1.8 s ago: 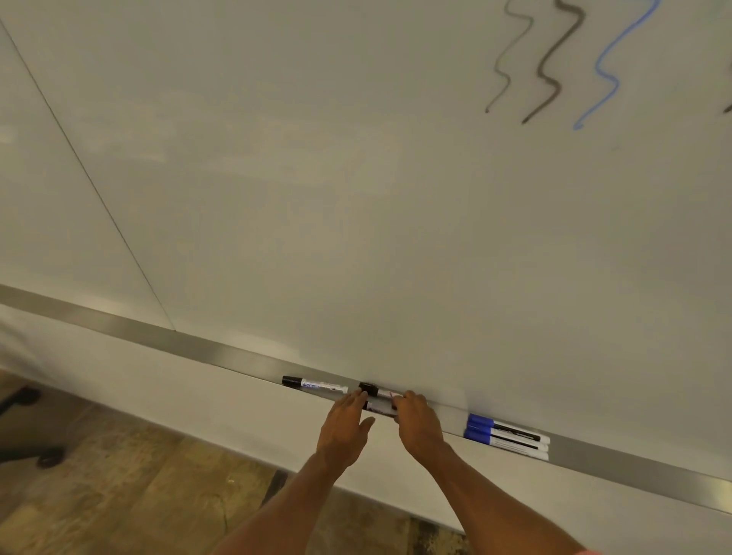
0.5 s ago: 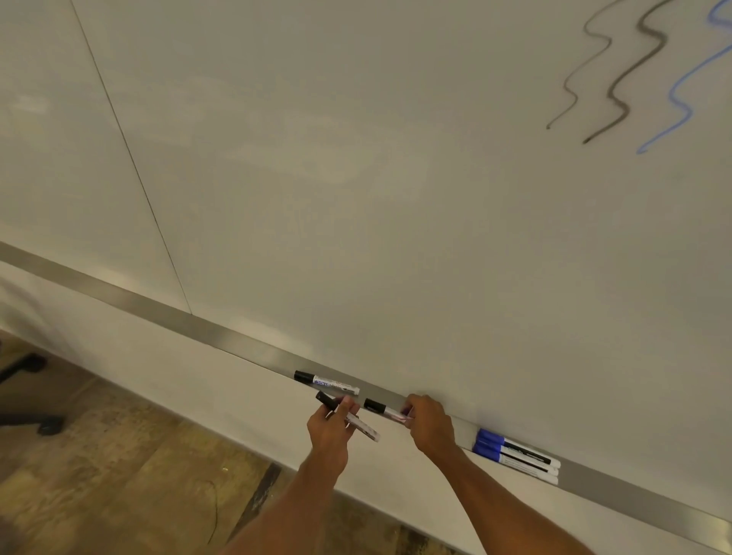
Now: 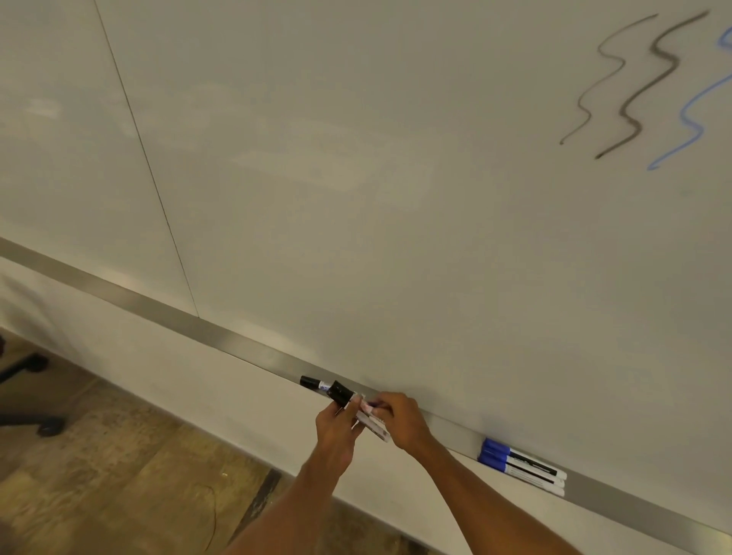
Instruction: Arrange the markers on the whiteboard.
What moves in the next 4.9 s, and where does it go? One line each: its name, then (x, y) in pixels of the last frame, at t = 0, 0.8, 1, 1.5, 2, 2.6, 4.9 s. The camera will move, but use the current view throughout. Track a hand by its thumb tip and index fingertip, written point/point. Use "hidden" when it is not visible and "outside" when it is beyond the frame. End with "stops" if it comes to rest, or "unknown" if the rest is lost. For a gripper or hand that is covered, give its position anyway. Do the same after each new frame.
black-capped marker with red print: (359, 418) (299, 413) (296, 409) (308, 395) (338, 399) (450, 437) (653, 530)
black-capped marker with red print: (361, 405) (301, 404) (299, 400) (311, 387) (341, 389) (456, 429) (654, 521)
black-capped marker with blue print: (324, 388) (327, 387) (320, 385) (314, 376) (341, 377) (449, 415) (652, 510)
left hand: (357, 400)/(362, 398) (296, 396)/(301, 398) (298, 394)/(302, 395) (313, 383)/(311, 378) (346, 383)/(341, 377) (456, 420)/(448, 418) (606, 509)/(625, 476)
right hand: (373, 407)/(367, 404) (355, 394)/(351, 389) (347, 394)/(343, 390) (343, 395)/(336, 389) (373, 395)/(371, 387) (482, 437)/(476, 427) (663, 529)/(655, 510)

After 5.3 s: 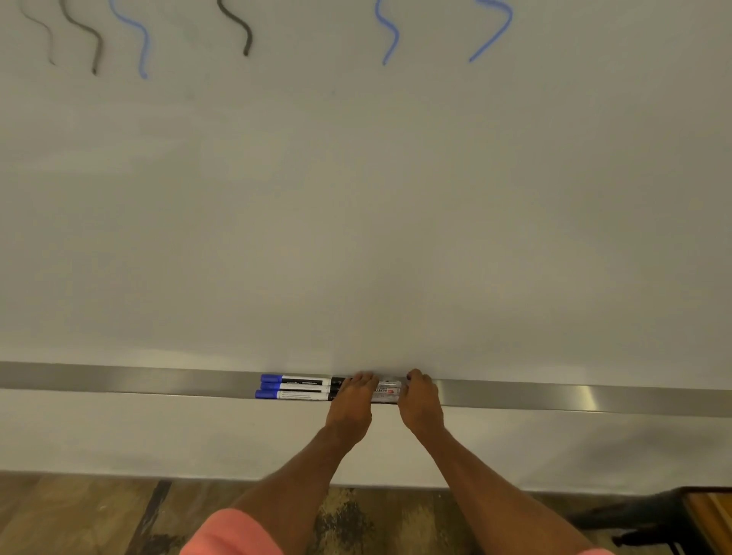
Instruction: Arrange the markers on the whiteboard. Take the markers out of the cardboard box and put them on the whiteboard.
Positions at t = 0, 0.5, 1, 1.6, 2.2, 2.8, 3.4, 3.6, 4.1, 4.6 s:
black-capped marker with red print: (383, 398) (363, 401) (363, 401) hidden hidden hidden hidden hidden hidden hidden
black-capped marker with red print: (384, 391) (364, 393) (364, 393) hidden hidden hidden hidden hidden hidden hidden
black-capped marker with blue print: (385, 383) (365, 386) (365, 386) hidden hidden hidden hidden hidden hidden hidden
left hand: (361, 397)/(378, 368) (433, 384)/(429, 374) (572, 423)/(567, 391) outside outside outside outside outside outside outside
right hand: (405, 385)/(408, 379) (450, 387)/(462, 386) (588, 441)/(624, 430) outside outside outside outside outside outside outside

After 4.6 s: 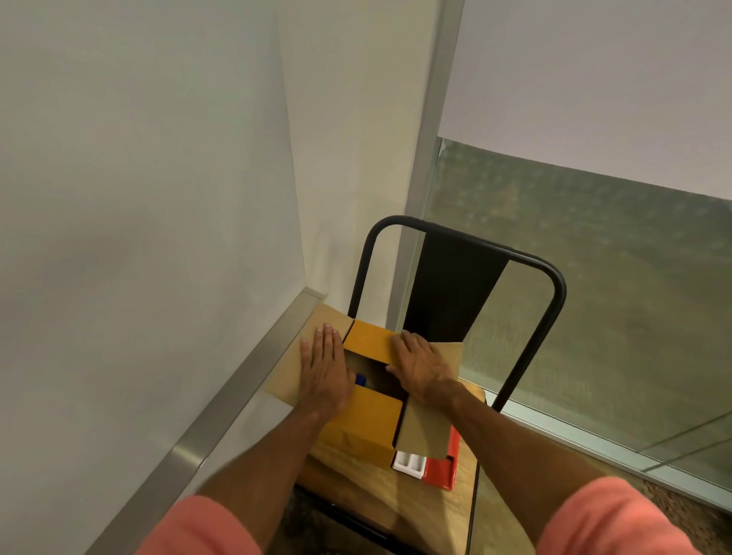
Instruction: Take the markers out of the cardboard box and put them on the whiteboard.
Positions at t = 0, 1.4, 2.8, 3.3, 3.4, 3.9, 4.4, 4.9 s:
yellow cardboard box: (368, 391) (365, 399) (377, 403) (373, 396) (373, 397) (358, 381) stops
bunch of blue- and black-capped markers: (360, 380) (360, 380) (326, 381) (353, 381) (363, 381) (294, 497) outside hidden
left hand: (354, 365)/(334, 326) (346, 458)/(329, 363) (353, 456)/(332, 362) (358, 445)/(333, 361) (353, 424)/(335, 365) (303, 356)/(314, 365) (188, 436)/(200, 430) (69, 554)/(86, 541)
right hand: (385, 365)/(394, 333) (384, 364)/(395, 325) (312, 418)/(339, 372) unknown

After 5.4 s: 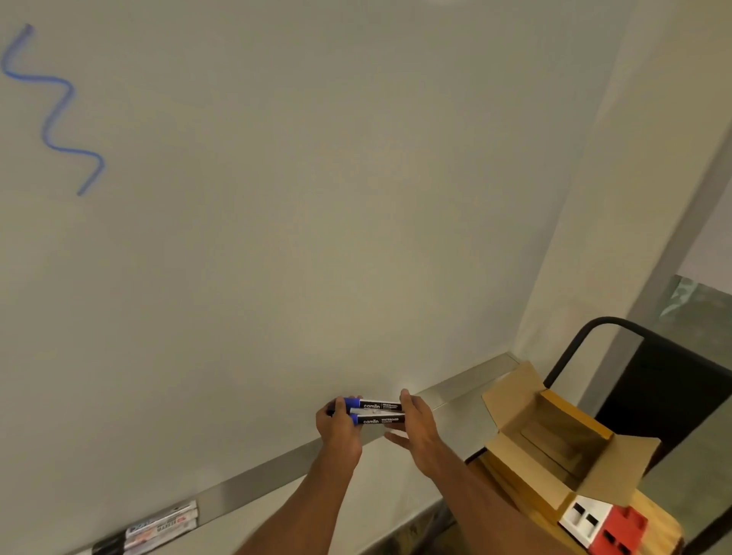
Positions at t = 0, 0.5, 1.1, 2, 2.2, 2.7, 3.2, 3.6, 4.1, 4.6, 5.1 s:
bunch of blue- and black-capped markers: (373, 412) (367, 411) (335, 425) (270, 465) (264, 470) (254, 481) (256, 481) (259, 478) (257, 479) (249, 485) (250, 484)
left hand: (343, 403)/(343, 401) (340, 403)/(333, 402) (312, 423)/(302, 414) (249, 456)/(252, 453) (257, 476)/(253, 456) (243, 499)/(247, 466) (246, 496)/(246, 467) (251, 494)/(252, 465) (232, 495)/(242, 466) (227, 509)/(230, 466) (230, 509)/(234, 466)
right hand: (403, 394)/(394, 402) (386, 392)/(385, 393) (357, 402)/(347, 411) (291, 440)/(290, 443) (285, 443)/(284, 446) (277, 453)/(279, 456) (265, 471)/(276, 457) (263, 474)/(282, 450) (285, 475)/(282, 454) (282, 478)/(275, 463) (282, 479)/(276, 466)

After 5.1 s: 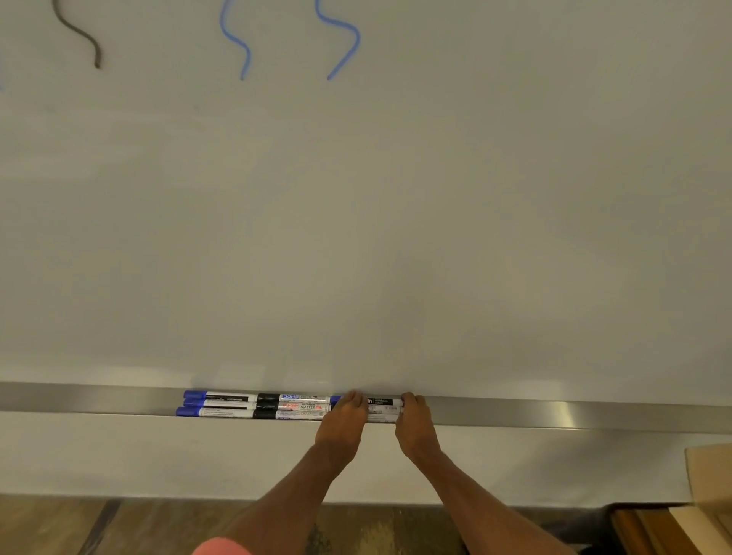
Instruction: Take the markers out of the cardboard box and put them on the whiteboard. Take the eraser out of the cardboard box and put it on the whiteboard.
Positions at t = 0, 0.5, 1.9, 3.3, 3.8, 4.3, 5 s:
left hand: (357, 420)/(368, 386) (438, 419)/(436, 392) outside outside outside outside outside
right hand: (406, 418)/(402, 404) (452, 417)/(468, 399) outside outside outside outside outside

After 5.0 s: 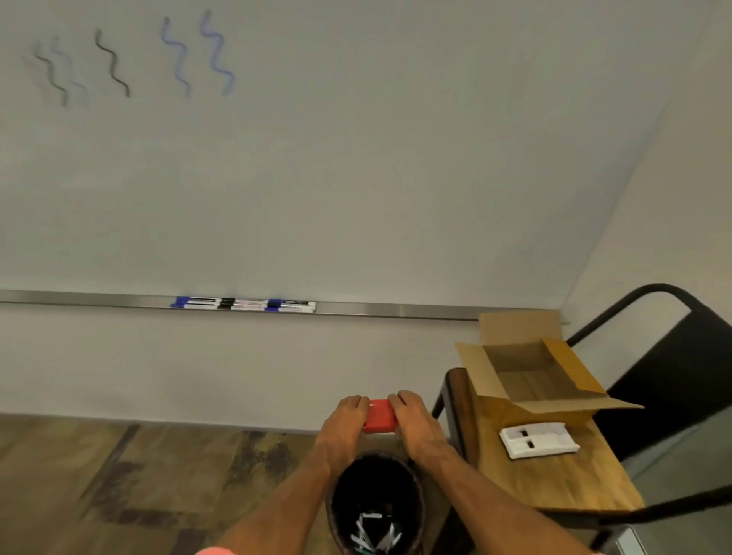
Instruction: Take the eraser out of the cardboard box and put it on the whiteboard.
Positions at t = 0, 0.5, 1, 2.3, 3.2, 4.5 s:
red whiteboard eraser: (381, 415) (335, 354) (340, 311) (341, 298) (340, 302) (341, 305)
left hand: (369, 424)/(369, 389) (318, 362)/(324, 329) (324, 316)/(328, 289) (334, 308)/(339, 284) (337, 316)/(336, 293) (418, 419)/(417, 386)
right hand: (391, 418)/(387, 387) (346, 359)/(346, 333) (352, 319)/(348, 294) (343, 302)/(347, 290) (342, 332)/(351, 303) (440, 433)/(438, 392)

